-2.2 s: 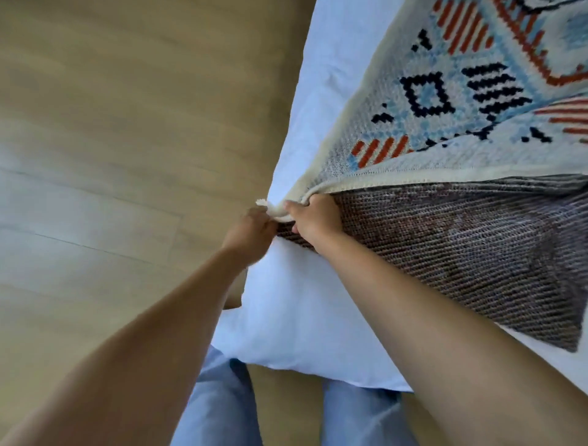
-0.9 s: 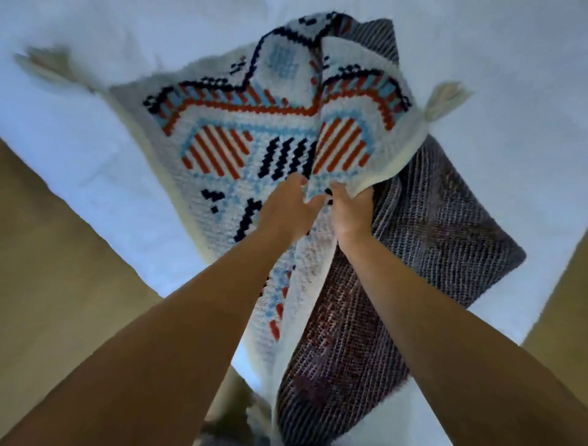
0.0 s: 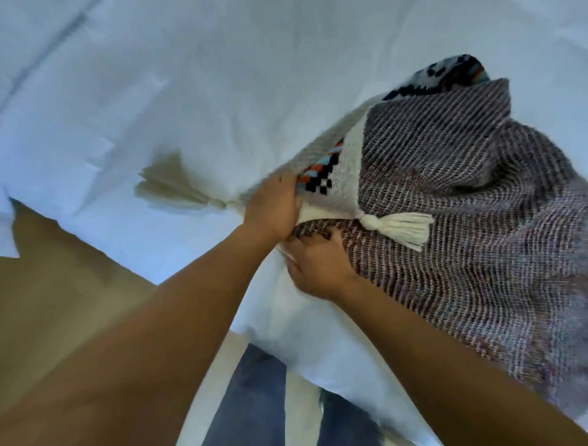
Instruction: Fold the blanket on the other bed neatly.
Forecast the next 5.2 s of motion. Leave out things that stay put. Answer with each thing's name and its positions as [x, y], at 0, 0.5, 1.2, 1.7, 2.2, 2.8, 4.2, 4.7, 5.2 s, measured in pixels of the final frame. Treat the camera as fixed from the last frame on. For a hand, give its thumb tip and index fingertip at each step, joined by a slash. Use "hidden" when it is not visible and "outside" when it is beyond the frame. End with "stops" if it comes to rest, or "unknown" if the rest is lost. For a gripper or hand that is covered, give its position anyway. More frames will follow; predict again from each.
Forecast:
patterned knit blanket with tassels: [450, 221] [450, 230] [394, 203] [408, 207] [442, 233] [448, 188] [410, 201] [408, 193] [429, 218]
left hand: [295, 193]/[291, 182] [288, 182]/[285, 173] [203, 170]/[196, 196] [238, 189]/[228, 169] [417, 77]/[397, 84] [437, 62]/[443, 68] [293, 150]/[277, 158] [252, 185]/[228, 199] [249, 199]/[229, 206]
right hand: [290, 257]/[283, 237] [325, 180]/[358, 183] [223, 182]/[213, 190] [263, 159]/[261, 175] [500, 58]/[499, 71] [455, 27]/[460, 27] [343, 81]/[334, 76] [302, 123]/[301, 92] [284, 261]/[300, 248]

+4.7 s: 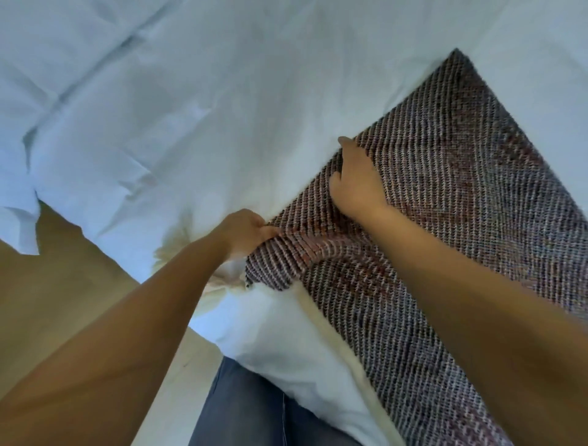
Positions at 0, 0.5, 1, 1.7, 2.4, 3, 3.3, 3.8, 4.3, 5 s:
patterned knit blanket with tassels: [441, 267] [459, 295] [441, 304] [455, 334] [466, 320] [512, 366] [514, 373] [535, 376] [521, 352] [526, 349]
left hand: [279, 227]/[254, 242] [275, 245]/[253, 246] [218, 240]/[199, 252] [306, 356]/[313, 342] outside outside outside outside outside outside
right hand: [338, 172]/[341, 138] [302, 311]/[320, 300] [297, 314]/[306, 298] [333, 378]/[341, 375] outside outside outside outside outside outside

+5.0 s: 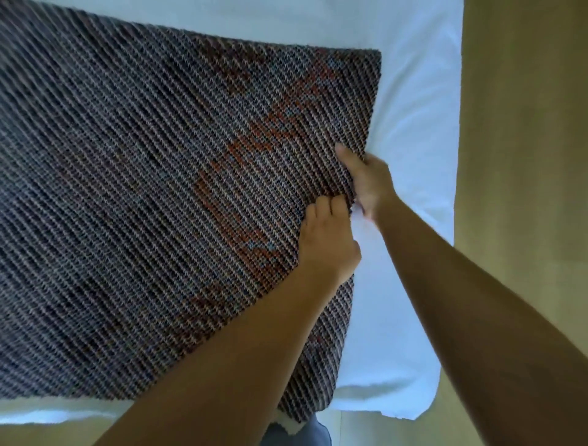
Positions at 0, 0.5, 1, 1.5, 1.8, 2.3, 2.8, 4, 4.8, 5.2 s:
patterned knit blanket with tassels: [156, 207] [88, 230] outside outside outside outside outside outside outside outside
left hand: [347, 234]/[342, 200] [272, 229]/[266, 233] outside outside outside outside outside outside outside outside
right hand: [333, 148]/[333, 161] [250, 154]/[246, 166] outside outside outside outside outside outside [9, 332]/[66, 291] outside/[19, 156]

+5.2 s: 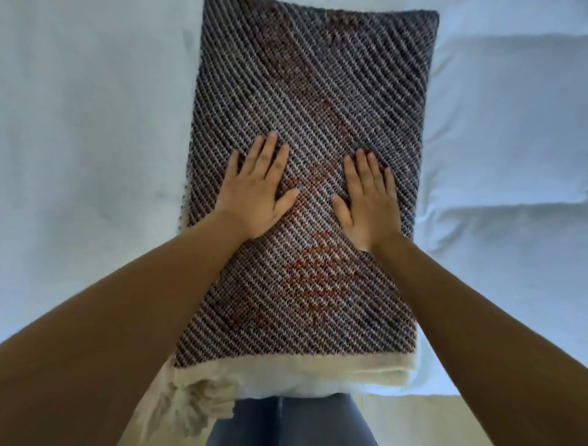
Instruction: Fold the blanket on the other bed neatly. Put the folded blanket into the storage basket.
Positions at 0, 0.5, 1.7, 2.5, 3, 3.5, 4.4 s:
patterned knit blanket with tassels: [308, 184] [315, 159] [300, 294] [307, 275] [305, 265] [312, 296] outside
left hand: [297, 186]/[282, 138] [316, 97]/[297, 11] [223, 371]/[232, 326] [225, 277]/[184, 244] [273, 227]/[220, 188] [244, 295]/[210, 281] outside
right hand: [335, 193]/[350, 156] [335, 73]/[365, 13] [390, 362]/[385, 340] [355, 275]/[373, 239] [359, 217]/[379, 181] [374, 292]/[411, 278] outside

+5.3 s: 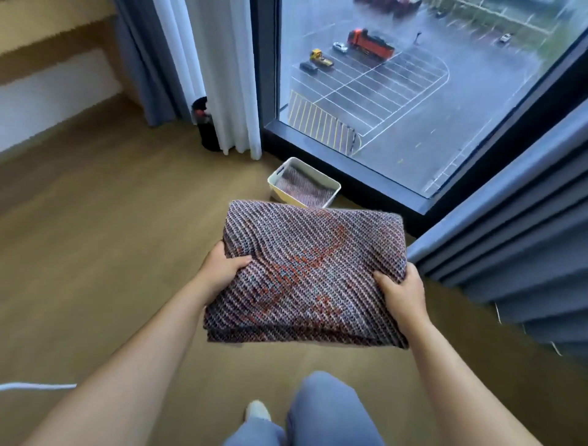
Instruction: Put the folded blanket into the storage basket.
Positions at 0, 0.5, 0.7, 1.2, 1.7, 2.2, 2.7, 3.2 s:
patterned knit blanket with tassels: [311, 273] [329, 141] [328, 120] [332, 134] [308, 177] [307, 177] [305, 189] [305, 190]
left hand: [251, 255]/[239, 244] [285, 141]/[279, 136] [292, 121]/[285, 117] [307, 131]/[305, 129] [289, 171]/[286, 168] [303, 174]/[307, 155] [293, 193]/[302, 179] [289, 202]/[295, 183]
right hand: [375, 271]/[387, 262] [370, 154]/[379, 150] [366, 137]/[371, 130] [352, 154]/[359, 156] [322, 194]/[329, 195] [319, 177]/[337, 169] [303, 200]/[315, 185] [302, 208]/[318, 194]

